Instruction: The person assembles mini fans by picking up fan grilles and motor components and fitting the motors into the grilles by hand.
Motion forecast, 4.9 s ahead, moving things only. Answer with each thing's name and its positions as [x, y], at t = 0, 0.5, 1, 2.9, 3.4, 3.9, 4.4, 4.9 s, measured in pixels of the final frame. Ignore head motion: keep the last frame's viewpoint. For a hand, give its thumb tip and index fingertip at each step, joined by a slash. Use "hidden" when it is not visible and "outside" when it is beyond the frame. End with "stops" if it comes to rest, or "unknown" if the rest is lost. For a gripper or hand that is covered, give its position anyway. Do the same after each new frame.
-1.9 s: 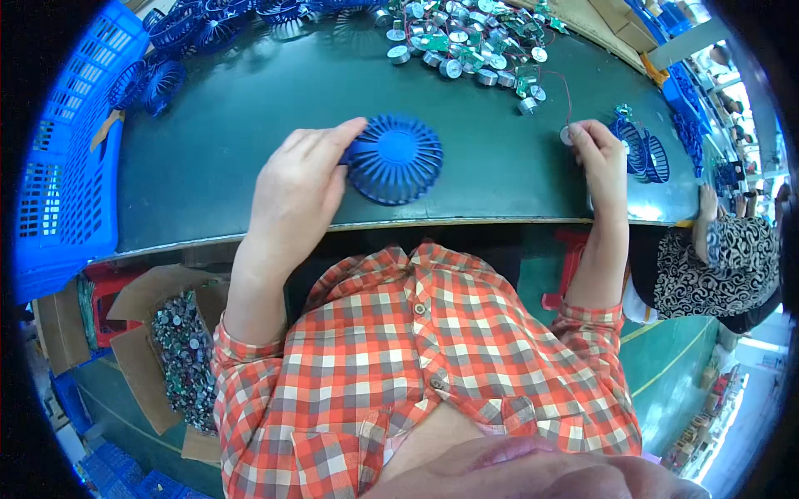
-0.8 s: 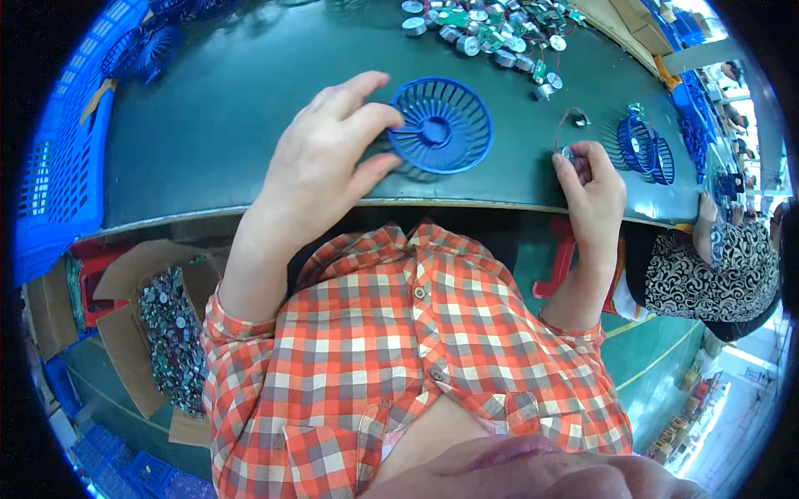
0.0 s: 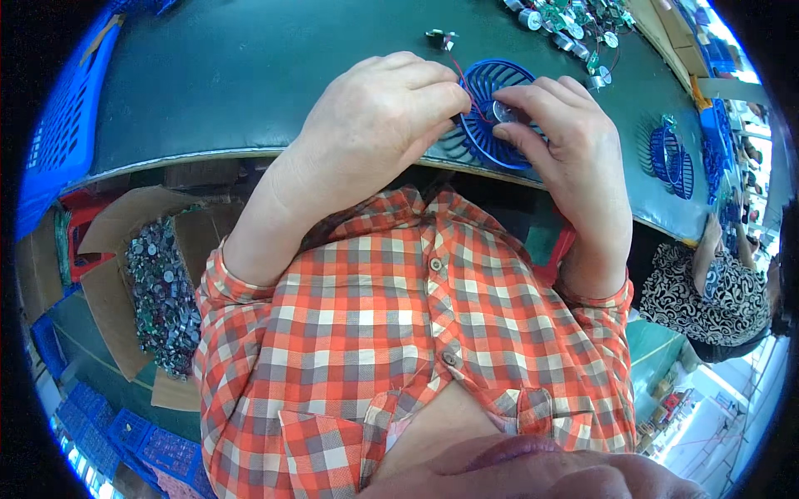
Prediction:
blue fan grille: [502, 115] [494, 113] [501, 116] [652, 140] stops
blue fan grille: hidden hidden hidden outside [525, 100] [520, 101] [525, 133] [521, 131]
blue fan grille: hidden hidden hidden outside [337, 18] stops
small motor with wired circuit board: [504, 111] [502, 111] [498, 112] [652, 144] stops
small motor with wired circuit board: hidden hidden hidden [588, 98] [566, 108] [570, 117] [578, 120] [520, 127]
left hand: [441, 122]/[459, 104] [434, 115]/[455, 102] [436, 119]/[454, 101] [377, 13]/[386, 1] [429, 125]/[459, 104] [420, 113]/[443, 90] [445, 127]/[471, 114] [452, 123]/[475, 113]
right hand: [503, 129]/[506, 99] [499, 127]/[502, 97] [486, 180]/[492, 121] [577, 102]/[588, 83] [555, 129]/[558, 104] [554, 125]/[577, 103] [569, 126]/[583, 103] [515, 147]/[516, 110]

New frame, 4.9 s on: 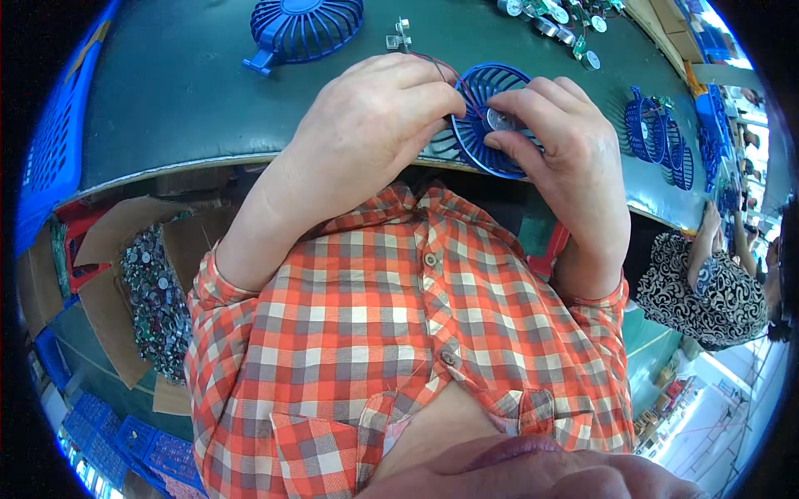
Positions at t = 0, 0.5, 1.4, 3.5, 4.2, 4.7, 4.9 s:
blue fan grille: [499, 121] [499, 117] [667, 138] [664, 134] [664, 134] hidden hidden
blue fan grille: [306, 21] [306, 21] [344, 25] [442, 113] [468, 122] stops
small motor with wired circuit board: [502, 117] [486, 116] [668, 142] hidden hidden hidden hidden
small motor with wired circuit board: hidden hidden hidden [570, 126] [463, 124] [467, 123] [471, 121]
left hand: [430, 116]/[452, 105] [418, 115]/[443, 102] [313, 68]/[334, 9] [373, 137]/[403, 91] [393, 127]/[413, 106] stops
right hand: [497, 138]/[497, 100] [476, 188]/[483, 125] [664, 135]/[677, 131] [561, 128]/[576, 118] [476, 141]/[463, 108] stops

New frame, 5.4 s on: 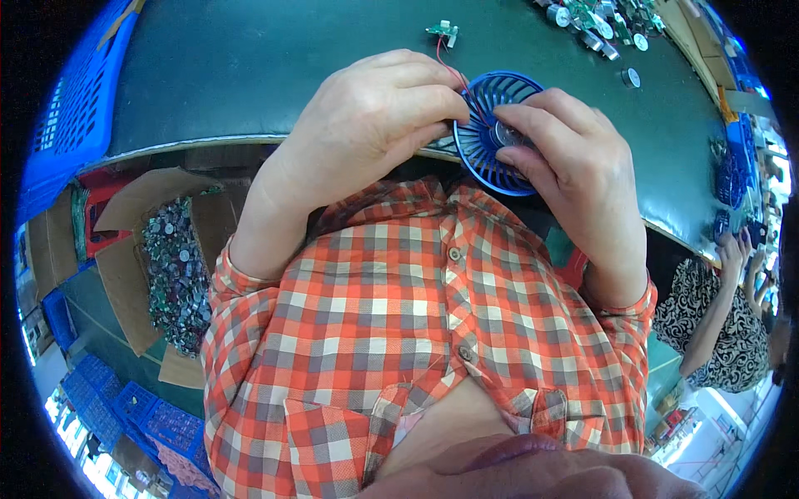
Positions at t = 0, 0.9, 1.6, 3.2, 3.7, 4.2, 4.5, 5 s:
blue fan grille: [503, 133] [669, 159] [661, 169] [668, 177] [667, 178] [666, 155] [672, 153] [694, 158]
blue fan grille: hidden hidden hidden hidden hidden outside hidden [551, 123]
right hand: [509, 156]/[504, 113] [660, 174]/[670, 161] [653, 187]/[661, 173] [658, 191]/[668, 179] [661, 193]/[670, 180] [658, 169]/[667, 155] [657, 158]/[672, 147] [654, 40]/[659, 38]

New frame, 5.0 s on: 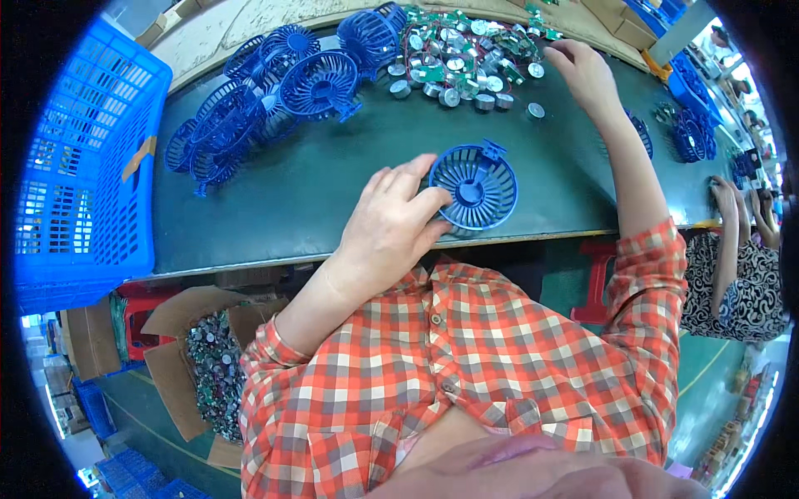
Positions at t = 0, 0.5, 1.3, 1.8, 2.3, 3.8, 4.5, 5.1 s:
blue fan grille: [472, 187] [465, 187] [468, 193] [471, 199] [481, 213] [477, 212] [491, 201] [576, 167]
blue fan grille: [320, 85] [320, 85] [320, 85] [320, 85] [320, 85] [320, 85] [320, 85] [460, 170]
small motor with wired circuit board: hidden [571, 93] [547, 158] [546, 179] [539, 174] [489, 210] [486, 201] hidden
left hand: [438, 226]/[440, 204] [444, 236]/[436, 208] [410, 221]/[437, 204] [422, 232]/[441, 209] [432, 239]/[449, 212] [440, 234]/[448, 212] [334, 124]/[331, 84] [420, 195]/[432, 191]
right hand: [548, 53]/[555, 47] [566, 49]/[559, 54] [535, 176]/[540, 135] [545, 180]/[544, 159] [529, 185]/[538, 165] [491, 226]/[487, 200] [495, 248]/[484, 208] [595, 106]/[594, 80]

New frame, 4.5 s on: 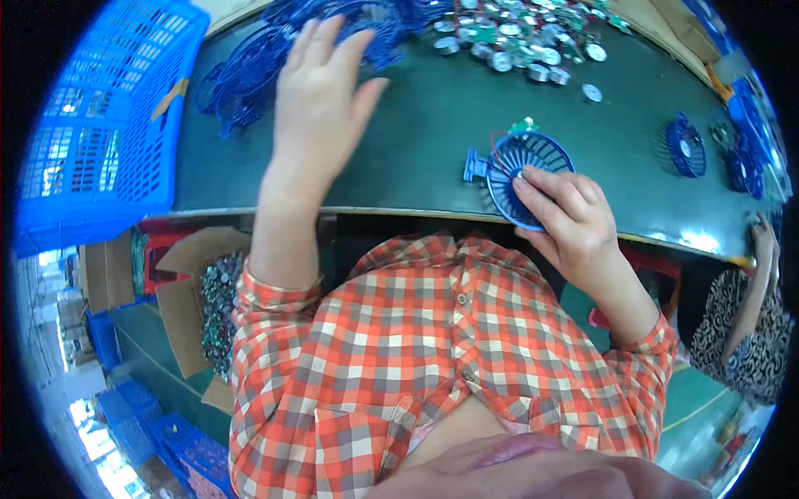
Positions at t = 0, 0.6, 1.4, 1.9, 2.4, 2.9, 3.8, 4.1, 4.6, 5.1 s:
blue fan grille: [529, 178] [625, 162] [695, 155] stops
blue fan grille: [371, 27] [500, 139] [512, 144] [512, 153] [517, 167] [517, 169] [520, 187] [518, 188] [521, 183] [570, 166]
small motor with wired circuit board: hidden hidden hidden [616, 98] [633, 108] [632, 156] [525, 185] [525, 185] [522, 183] [565, 166]
left hand: [370, 74]/[370, 32] [454, 159]/[468, 157] [482, 207]/[499, 181] [462, 173]/[475, 154] [468, 182]/[479, 166] [470, 187]/[481, 172] [476, 190]/[487, 176] [469, 193]/[484, 175] [472, 191]/[489, 175] [292, 67]/[277, 40]
right hand: [526, 230]/[520, 184] [653, 105]/[655, 78] [646, 52]/[648, 57] [639, 75]/[630, 51] [624, 104]/[636, 105] [626, 161]/[638, 154] [526, 201]/[522, 173] [524, 201]/[527, 174] [520, 235]/[521, 175] [558, 209]/[561, 164]

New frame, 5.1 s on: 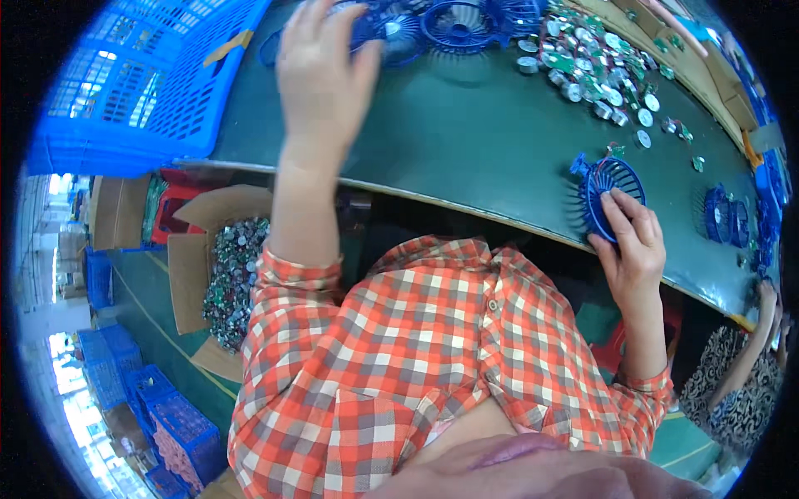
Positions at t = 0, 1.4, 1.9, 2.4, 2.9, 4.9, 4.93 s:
blue fan grille: [613, 198] [717, 193] stops
blue fan grille: hidden [566, 182] [553, 187] [525, 189] [523, 192] [721, 246] [721, 246]
small motor with wired circuit board: [608, 197] hidden [712, 199] [712, 199] [712, 199] hidden hidden
small motor with wired circuit board: [684, 133] [687, 157] [635, 213] [633, 209] [577, 194] [717, 245] [717, 245]
left hand: [378, 45]/[371, 14] [508, 186]/[530, 174] [506, 186]/[526, 174] [493, 184]/[512, 176] [495, 188]/[514, 179] [410, 57]/[415, 25] [412, 56]/[418, 22]
right hand: [594, 236]/[605, 195] [702, 161]/[698, 142] [643, 210]/[650, 199] [620, 213]/[633, 207] [561, 209]/[580, 196] [674, 155]/[684, 136] [670, 147]/[679, 129]

